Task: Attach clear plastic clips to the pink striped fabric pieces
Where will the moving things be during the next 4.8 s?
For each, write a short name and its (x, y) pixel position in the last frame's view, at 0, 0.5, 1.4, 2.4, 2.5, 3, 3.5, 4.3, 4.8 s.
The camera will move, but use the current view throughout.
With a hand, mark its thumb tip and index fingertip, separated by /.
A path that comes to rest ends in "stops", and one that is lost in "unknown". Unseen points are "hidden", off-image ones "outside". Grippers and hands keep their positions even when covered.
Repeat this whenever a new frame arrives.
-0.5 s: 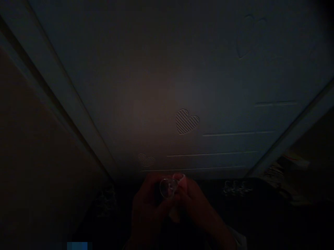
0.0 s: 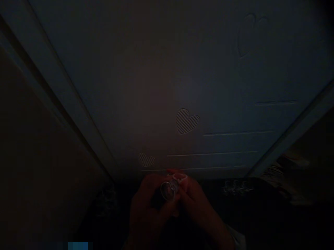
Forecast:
small clear stemmed glass: (171, 187) (169, 183) (176, 194) (164, 189) (164, 190) (164, 182) (164, 181) stops
pink and white striped cloth: (178, 192) (179, 190) (193, 195) (183, 197) (181, 193) (178, 211) (175, 210) (173, 199) (173, 198)
left hand: (173, 191)/(173, 183) (170, 187)/(166, 180) (179, 207)/(181, 195) (164, 193)/(164, 181) (164, 193)/(164, 179) (166, 189)/(167, 177) (168, 190)/(165, 176) (168, 186)/(166, 171) (168, 182)/(167, 170)
right hand: (172, 180)/(163, 173) (178, 184)/(173, 163) (190, 170)/(187, 173) (185, 178)/(182, 181) (185, 177)/(180, 179) (176, 183)/(172, 188) (171, 189)/(168, 180) (171, 187)/(167, 181) (173, 186)/(167, 180)

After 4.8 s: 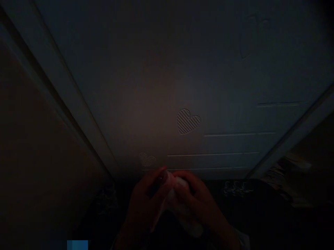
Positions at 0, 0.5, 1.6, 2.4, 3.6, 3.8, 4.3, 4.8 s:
small clear stemmed glass: (163, 178) (169, 178) (163, 178) (168, 189) (154, 178) (145, 174) (145, 174) (151, 174)
pink and white striped cloth: (173, 198) (173, 201) (166, 171) (172, 188) (162, 196) (157, 196) (155, 192) (162, 193)
left hand: (168, 182)/(167, 170) (164, 181)/(170, 169) (171, 180)/(168, 171) (176, 194)/(168, 184) (166, 177)/(159, 176) (151, 167)/(151, 174) (153, 167)/(150, 174) (156, 169)/(161, 172)
right hand: (173, 186)/(167, 180) (171, 187)/(168, 175) (170, 185)/(169, 178) (178, 186)/(177, 186) (168, 190)/(161, 187) (165, 192)/(158, 188) (159, 196)/(157, 190) (166, 189)/(163, 189)

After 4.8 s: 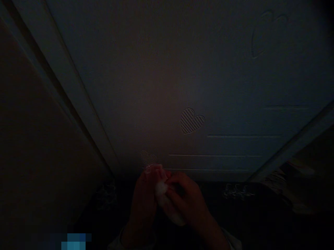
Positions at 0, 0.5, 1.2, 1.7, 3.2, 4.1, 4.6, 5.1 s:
small clear stemmed glass: (152, 172) (158, 173) (178, 182) (181, 181) (177, 199) (180, 176) (181, 177) (179, 180)
pink and white striped cloth: (163, 192) (168, 194) (170, 198) (171, 197) (164, 194) (168, 196) (162, 197) (166, 199)
left hand: (158, 167)/(163, 171) (168, 168)/(169, 176) (183, 196)/(180, 191) (186, 206)/(179, 190) (173, 183)/(176, 186) (180, 187)/(181, 184) (161, 164)/(155, 165) (173, 192)/(168, 178)
right hand: (167, 188)/(164, 188) (172, 186)/(174, 186) (175, 186)/(175, 177) (179, 180)/(180, 173) (167, 210)/(171, 195) (181, 179)/(183, 176) (183, 179)/(187, 174) (181, 183)/(182, 167)

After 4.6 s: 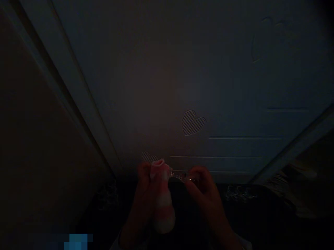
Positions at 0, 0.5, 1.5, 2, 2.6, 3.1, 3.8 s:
small clear stemmed glass: (182, 178) (180, 181) (180, 186) (181, 186) (177, 179) (198, 178) (180, 181)
pink and white striped cloth: (163, 197) (167, 199) (169, 197) (170, 197) (170, 195) (169, 202) (174, 200)
left hand: (162, 165)/(157, 166) (174, 193)/(169, 179) (180, 195)/(178, 189) (181, 197)/(178, 194) (176, 190)/(168, 185) (172, 186)/(170, 173) (176, 186)/(177, 180)
right hand: (183, 180)/(188, 176) (182, 184)/(183, 168) (184, 181)/(189, 178) (187, 180)/(189, 179) (188, 177)/(189, 172) (200, 171)/(204, 166) (176, 183)/(179, 170)

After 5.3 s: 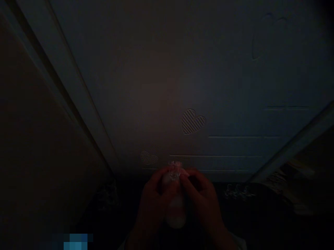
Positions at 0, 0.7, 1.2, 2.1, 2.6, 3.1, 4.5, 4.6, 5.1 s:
small clear stemmed glass: (175, 174) (157, 168) (173, 184) (174, 178) (178, 174) (181, 178) (175, 177) (176, 177) (173, 178)
pink and white striped cloth: (175, 197) (179, 186) (182, 189) (189, 197) (192, 193) hidden (182, 187) (182, 188) (178, 187)
left hand: (176, 181)/(175, 170) (161, 170)/(162, 165) (180, 185)/(183, 177) (173, 185)/(177, 167) (174, 185)/(174, 171) (173, 184)/(172, 172) (177, 182)/(176, 175) (178, 182)/(176, 175) (173, 180)/(169, 171)
right hand: (179, 175)/(178, 178) (188, 166)/(185, 172) unknown

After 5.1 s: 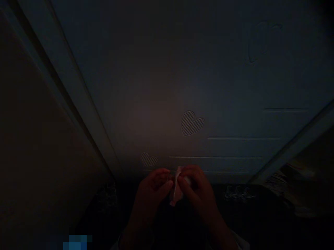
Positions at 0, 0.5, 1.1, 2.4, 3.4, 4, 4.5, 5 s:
small clear stemmed glass: (173, 179) (168, 180) (171, 180) (174, 183) (174, 190) (174, 187) stops
pink and white striped cloth: (178, 188) (176, 192) (182, 196) hidden (190, 211) (186, 210) (188, 210) (180, 209)
left hand: (172, 182)/(169, 173) (170, 182)/(166, 173) (171, 182)/(169, 174) (168, 181)/(167, 175) (171, 187)/(170, 179) (165, 183)/(167, 175) (166, 189)/(170, 177) (160, 177)/(164, 172)
right hand: (179, 178)/(177, 180) (172, 184)/(168, 176) (174, 181)/(173, 183) unknown

